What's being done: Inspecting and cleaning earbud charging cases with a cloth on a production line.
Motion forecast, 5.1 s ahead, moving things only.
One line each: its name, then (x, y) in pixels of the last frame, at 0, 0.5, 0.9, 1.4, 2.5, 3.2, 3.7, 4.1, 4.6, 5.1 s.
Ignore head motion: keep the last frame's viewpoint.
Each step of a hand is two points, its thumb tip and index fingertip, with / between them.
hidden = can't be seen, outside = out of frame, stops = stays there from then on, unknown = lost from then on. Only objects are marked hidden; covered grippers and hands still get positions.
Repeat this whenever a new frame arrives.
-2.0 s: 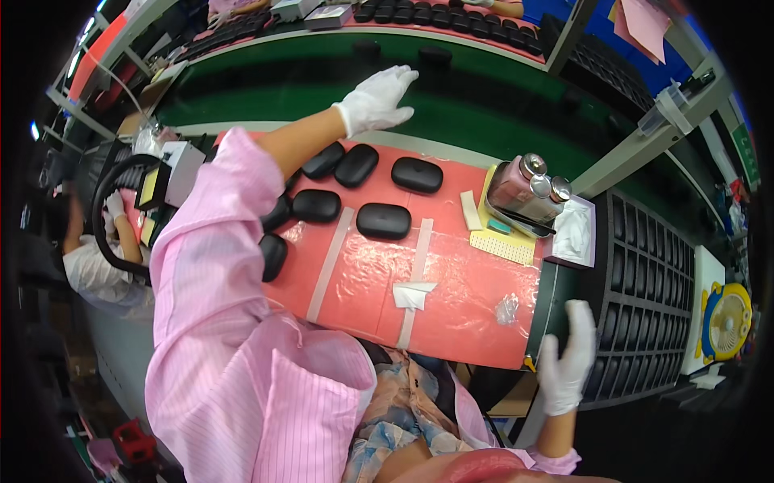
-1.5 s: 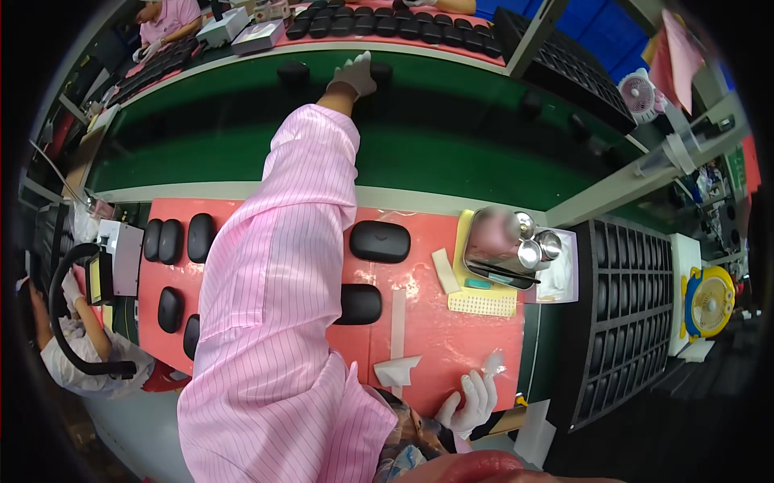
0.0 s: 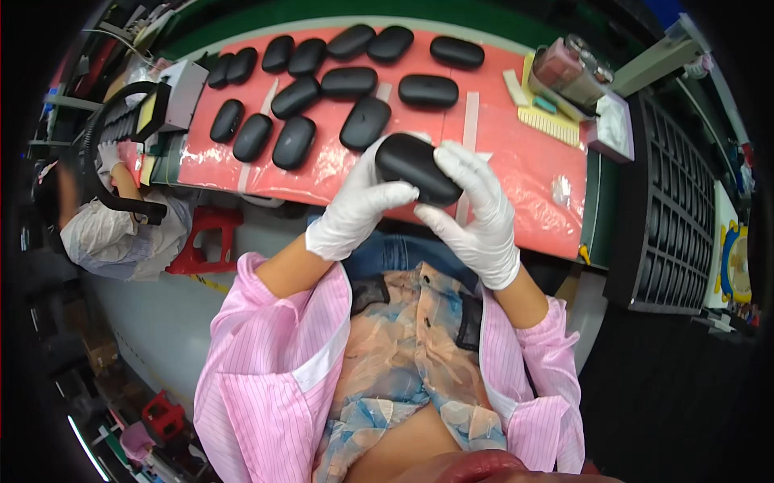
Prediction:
black earbud charging case: (418, 169) (447, 162) (450, 165) (386, 187) hidden (297, 153) (357, 127) (365, 122) (388, 143) (397, 148)
small white cleaning cloth: (481, 158) (481, 158) (481, 158) (481, 158) (493, 157) (622, 57) (411, 137) (394, 146) (427, 141) (430, 173)
left hand: (416, 196)/(421, 145) (440, 201)/(438, 157) (437, 201)/(440, 157) (320, 164)/(424, 173) (185, 225)/(189, 220) (221, 161)/(306, 105) (302, 116)/(399, 82) (338, 134)/(397, 78) (339, 126)/(417, 107) (346, 135)/(421, 99)
right hand: (425, 215)/(439, 155) (485, 176)/(487, 137) (541, 187)/(547, 183) (519, 179)/(520, 162) (518, 164)/(511, 150) (618, 61)/(611, 51) (455, 158)/(417, 147) (432, 155)/(404, 146) (457, 157)/(431, 145) (466, 176)/(446, 168)

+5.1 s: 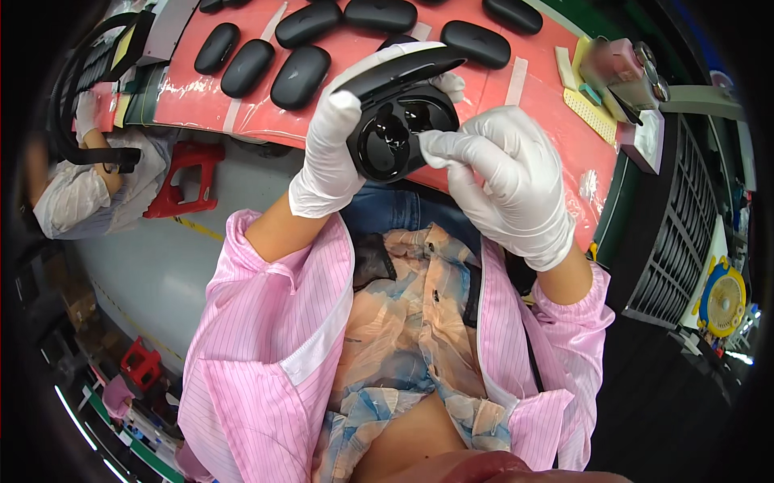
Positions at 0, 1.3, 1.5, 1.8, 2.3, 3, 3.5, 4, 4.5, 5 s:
black earbud charging case: (402, 121) (404, 134) (393, 106) (402, 113) (420, 131) (257, 192) (172, 155) (230, 106) (437, 142) (434, 139)
small white cleaning cloth: (434, 147) (452, 109) (474, 137) (495, 167) (511, 108) (465, 131) (457, 136) (466, 128) (491, 118) (489, 117)
left hand: (331, 88)/(438, 53) (360, 73)/(447, 69) (312, 40)/(415, 36) (322, 53)/(425, 58) (352, 65)/(446, 81) (213, 154)/(268, 149) (150, 162)/(170, 142) (155, 123)/(233, 65) (414, 103)/(457, 119) (414, 109)/(459, 122)
right hand: (473, 154)/(453, 142) (481, 141)/(453, 124) (525, 145)/(519, 119) (503, 152)/(497, 134) (509, 129)/(499, 109) (475, 143)/(461, 128) (467, 148)/(451, 133) (472, 137)/(464, 121) (494, 144)/(482, 109) (488, 141)/(481, 114)

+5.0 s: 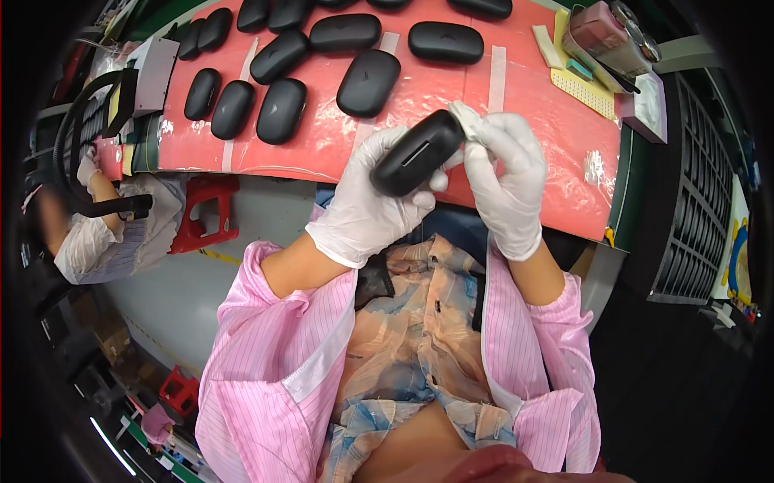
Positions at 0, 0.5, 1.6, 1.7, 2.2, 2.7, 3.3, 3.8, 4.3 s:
black earbud charging case: (417, 153) (428, 148) (438, 145) (430, 150) (425, 156) (399, 152) (393, 126) (395, 151) (386, 145)
small white cleaning cloth: (467, 122) (475, 123) (422, 178) (433, 167) (470, 125) (401, 126) (407, 184) (466, 70) (476, 157)
left hand: (392, 127)/(439, 132) (432, 167)/(414, 98) (437, 170)/(415, 88) (433, 168)/(407, 87) (434, 172)/(407, 92) (358, 107)/(422, 113) (356, 95)/(403, 96) (358, 94)/(411, 105) (333, 83)/(426, 96)
right hand: (473, 146)/(458, 121) (473, 147)/(458, 116) (452, 186)/(430, 171) (457, 182)/(433, 157) (480, 152)/(460, 125) (439, 156)/(401, 131) (418, 183)/(394, 171) (475, 92)/(453, 68) (466, 158)/(456, 135)

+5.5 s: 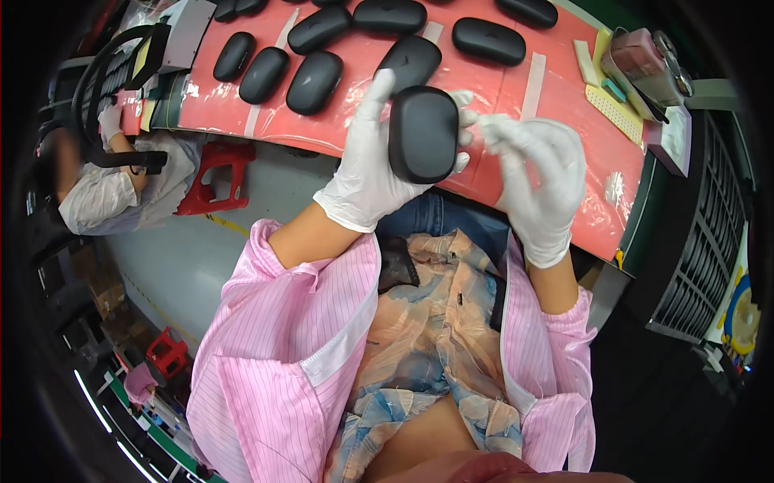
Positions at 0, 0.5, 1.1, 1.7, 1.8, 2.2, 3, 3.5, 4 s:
black earbud charging case: (423, 134) (416, 142) (574, 135) (617, 128) stops
black earbud charging case: (489, 41) (489, 41) (489, 41) (494, 145) (494, 168) (473, 144) (479, 138) (410, 155) (235, 157)
small white cleaning cloth: (490, 130) (414, 207) (506, 151) (506, 151) (506, 151) (506, 151) (506, 151) (506, 151) (493, 151)
left hand: (384, 69)/(457, 92) (386, 83)/(461, 109) (507, 102)/(500, 42) (507, 138)/(501, 106) (472, 119)/(499, 123) (472, 180)/(471, 112) (469, 179)/(472, 118) (312, 116)/(449, 105) (197, 170)/(226, 146)
right hand: (497, 145)/(490, 133) (446, 208)/(411, 201) (560, 146)/(589, 113) (499, 173)/(516, 118) (481, 192)/(516, 131) (496, 181)/(499, 124) (571, 169)/(579, 167) (594, 192)/(600, 173) (514, 161)/(508, 144)

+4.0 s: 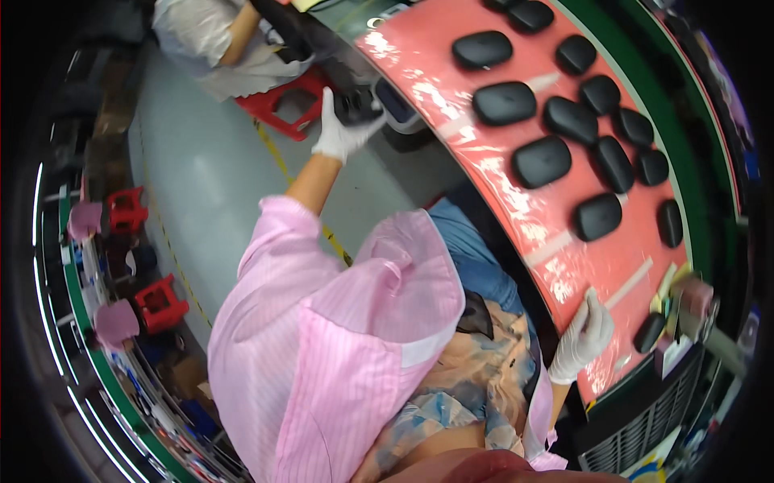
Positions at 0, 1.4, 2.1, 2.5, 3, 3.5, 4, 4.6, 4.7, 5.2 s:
black earbud charging case: (356, 105) (557, 228) (568, 254) (565, 261) (578, 268) (577, 248) (580, 274) (591, 256) (591, 261) (589, 263)
small white cleaning cloth: (591, 298) (616, 292) (663, 261) (627, 263) (641, 287) (718, 307) (636, 287) (613, 283) (609, 288) (600, 297)
left hand: (320, 88)/(360, 91) (588, 203)/(610, 204) (603, 188)/(615, 232) (600, 198)/(608, 243) (603, 203)/(613, 255) (590, 226)/(598, 243) (594, 245)/(601, 265) (573, 265)/(623, 232) (576, 271)/(625, 239) (578, 275)/(629, 229)
right hand: (586, 303)/(592, 292) (602, 291)/(604, 273) (643, 255)/(655, 239) (611, 269)/(610, 256) (629, 287)/(631, 273) (719, 306)/(723, 294) (610, 289)/(622, 267) (582, 285)/(601, 263) (585, 291)/(604, 271) (585, 295)/(602, 273)

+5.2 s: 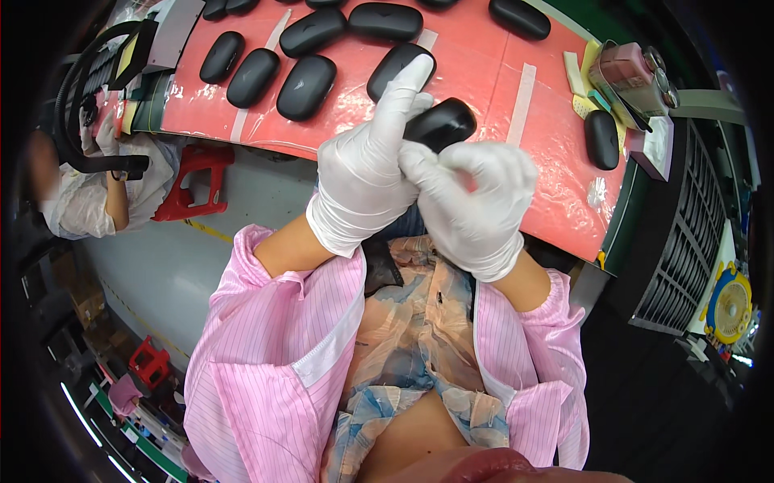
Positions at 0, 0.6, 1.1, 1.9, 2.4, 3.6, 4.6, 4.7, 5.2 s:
black earbud charging case: (435, 129) (434, 143) (426, 148) (433, 155) (436, 164) (407, 145) stops
small white cleaning cloth: (415, 159) (496, 62) (492, 134) (451, 210) (492, 113) (411, 161) (416, 164) (424, 202) (410, 213)
left hand: (439, 150)/(420, 62) (410, 97)/(451, 109) (365, 74)/(450, 110) (383, 87)/(456, 119) (423, 109)/(462, 123) (395, 80)/(437, 115) (381, 81)/(486, 101) (385, 78)/(486, 97) (368, 77)/(488, 83)
right hand: (455, 163)/(433, 129) (506, 83)/(492, 59) (505, 158)/(480, 129) (473, 215)/(446, 200) (501, 149)/(472, 127) (443, 174)/(410, 159) (454, 176)/(416, 161) (457, 201)/(418, 193) (433, 219)/(411, 209)

